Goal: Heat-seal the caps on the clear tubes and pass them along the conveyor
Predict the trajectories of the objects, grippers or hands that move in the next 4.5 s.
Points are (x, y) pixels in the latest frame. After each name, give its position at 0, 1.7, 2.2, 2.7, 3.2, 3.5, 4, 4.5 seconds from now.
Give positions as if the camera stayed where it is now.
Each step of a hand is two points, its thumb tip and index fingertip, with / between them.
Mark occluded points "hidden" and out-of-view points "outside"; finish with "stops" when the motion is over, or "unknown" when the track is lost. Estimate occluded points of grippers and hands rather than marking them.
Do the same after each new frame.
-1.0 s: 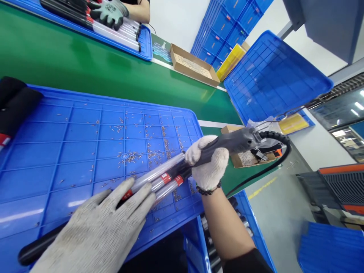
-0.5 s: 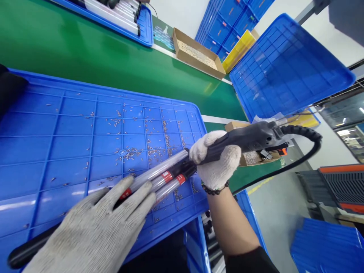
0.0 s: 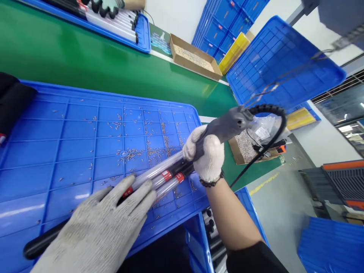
dark grey corded electric tool: (219, 130) (287, 219) (270, 220) (252, 221) (250, 222) (251, 222) (268, 213) (255, 211)
clear tube with black handle and red band: (142, 190) (126, 170) (116, 171) (120, 176) (120, 176) (120, 176) (103, 161) (147, 141)
clear tube with black handle and red band: (124, 194) (141, 172) (142, 167) (136, 178) (136, 177) (136, 177) (124, 165) (137, 137)
clear tube with black handle and red band: (159, 193) (149, 161) stops
left hand: (124, 221)/(156, 196) (155, 180)/(157, 170) (141, 176)/(144, 167) (145, 192)/(142, 173) (142, 194)/(142, 176) (143, 194)/(143, 175) (152, 175)/(132, 164) (151, 152)/(146, 135)
right hand: (204, 132)/(195, 139) (273, 231)/(226, 204) unknown

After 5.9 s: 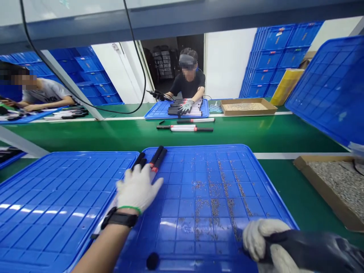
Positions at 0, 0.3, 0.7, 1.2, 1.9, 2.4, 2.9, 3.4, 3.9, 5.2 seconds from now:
dark grey corded electric tool: hidden (292, 238) (299, 240) (314, 204) (278, 206) (274, 202) (271, 200) (266, 195) (264, 178) (249, 181)
bunch of four clear tubes with black handles: (136, 182) (140, 189) (171, 193) (185, 201) (182, 201) (183, 200) (182, 201) (182, 199) (181, 198) (177, 207)
left hand: (164, 177)/(156, 167) (155, 187)/(151, 175) (176, 204)/(187, 184) (200, 223)/(210, 193) (200, 223)/(212, 192) (200, 221)/(213, 193) (200, 223)/(214, 198) (200, 216)/(212, 198) (207, 221)/(216, 205) (210, 224)/(206, 189)

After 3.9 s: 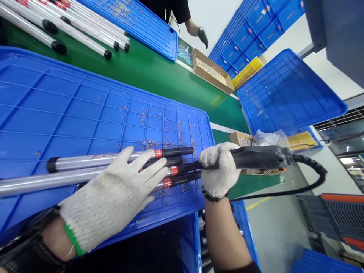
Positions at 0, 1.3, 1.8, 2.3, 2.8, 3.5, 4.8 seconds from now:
dark grey corded electric tool: (245, 158) (240, 163) (222, 161) (230, 150) (237, 140) (224, 135) (238, 144)
bunch of four clear tubes with black handles: (117, 173) (108, 184) (108, 185) (110, 184) (115, 177) (111, 182) (110, 180)
left hand: (155, 193)/(169, 175) (158, 195)/(159, 158) (158, 196)/(161, 158) (159, 195)/(162, 157) (159, 194)/(163, 158) (150, 193)/(161, 166) (157, 182)/(162, 161)
right hand: (221, 147)/(222, 155) (203, 154)/(206, 157) (184, 156)/(187, 161) unknown

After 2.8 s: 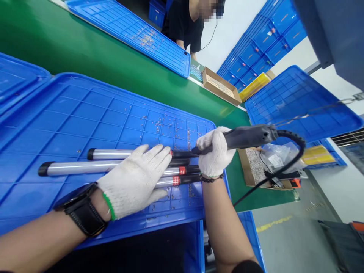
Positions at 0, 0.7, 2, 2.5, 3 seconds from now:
dark grey corded electric tool: (236, 139) (226, 136) (238, 143) (234, 140) (231, 138)
left hand: (167, 188)/(173, 156) (159, 186)/(171, 162) (167, 176)/(172, 159) stops
right hand: (213, 129)/(217, 135) (206, 129)/(207, 134) (210, 134)/(213, 143) (205, 134)/(208, 143) (204, 134)/(208, 140)

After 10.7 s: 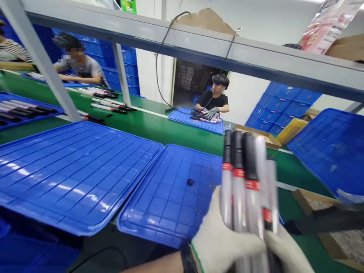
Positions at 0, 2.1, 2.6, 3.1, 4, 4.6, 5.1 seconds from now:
dark grey corded electric tool: (327, 221) hidden hidden hidden (336, 190) (277, 173) (272, 174)
large bundle of clear tubes with black handles: (249, 190) hidden hidden (193, 180) stops

